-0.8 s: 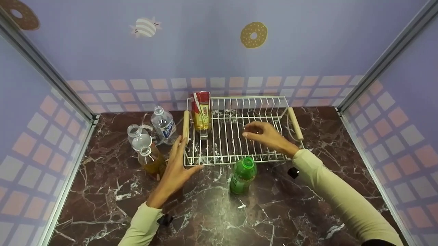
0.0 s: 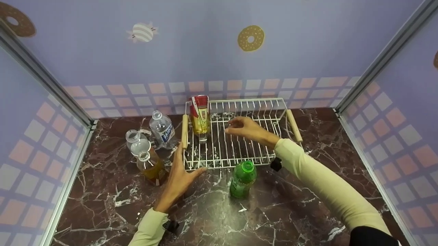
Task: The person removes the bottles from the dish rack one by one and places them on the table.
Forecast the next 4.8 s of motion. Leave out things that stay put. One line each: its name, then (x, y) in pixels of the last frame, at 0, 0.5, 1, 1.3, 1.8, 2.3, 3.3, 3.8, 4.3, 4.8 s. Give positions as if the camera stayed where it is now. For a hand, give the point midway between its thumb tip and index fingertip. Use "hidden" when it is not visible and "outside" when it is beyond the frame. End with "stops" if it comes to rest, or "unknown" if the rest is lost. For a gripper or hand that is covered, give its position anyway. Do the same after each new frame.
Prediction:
red and yellow labeled plastic bottle: (201, 117) (201, 117) (201, 117) (201, 117) (201, 118) (201, 117) (222, 122) (234, 125) (232, 132) (231, 136)
right hand: (224, 124) (218, 120) (213, 119) (209, 118) (201, 120) (201, 120) (224, 126) (238, 130) (240, 131) (241, 131)

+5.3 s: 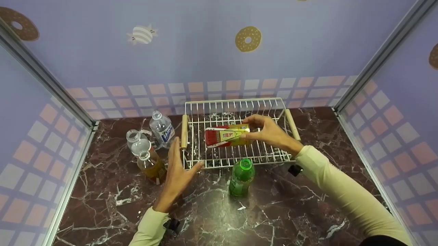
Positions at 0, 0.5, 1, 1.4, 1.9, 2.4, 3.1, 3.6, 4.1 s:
red and yellow labeled plastic bottle: (229, 136) (226, 139) (223, 142) (222, 145) (221, 147) (219, 149) (198, 164) (199, 180) (203, 184)
left hand: (189, 146) (200, 145) (206, 143) (209, 142) (211, 144) (213, 151) (196, 164) (198, 177) (202, 181)
right hand: (240, 128) (238, 129) (235, 132) (231, 134) (224, 137) (219, 138) (234, 134) (244, 137) (253, 142)

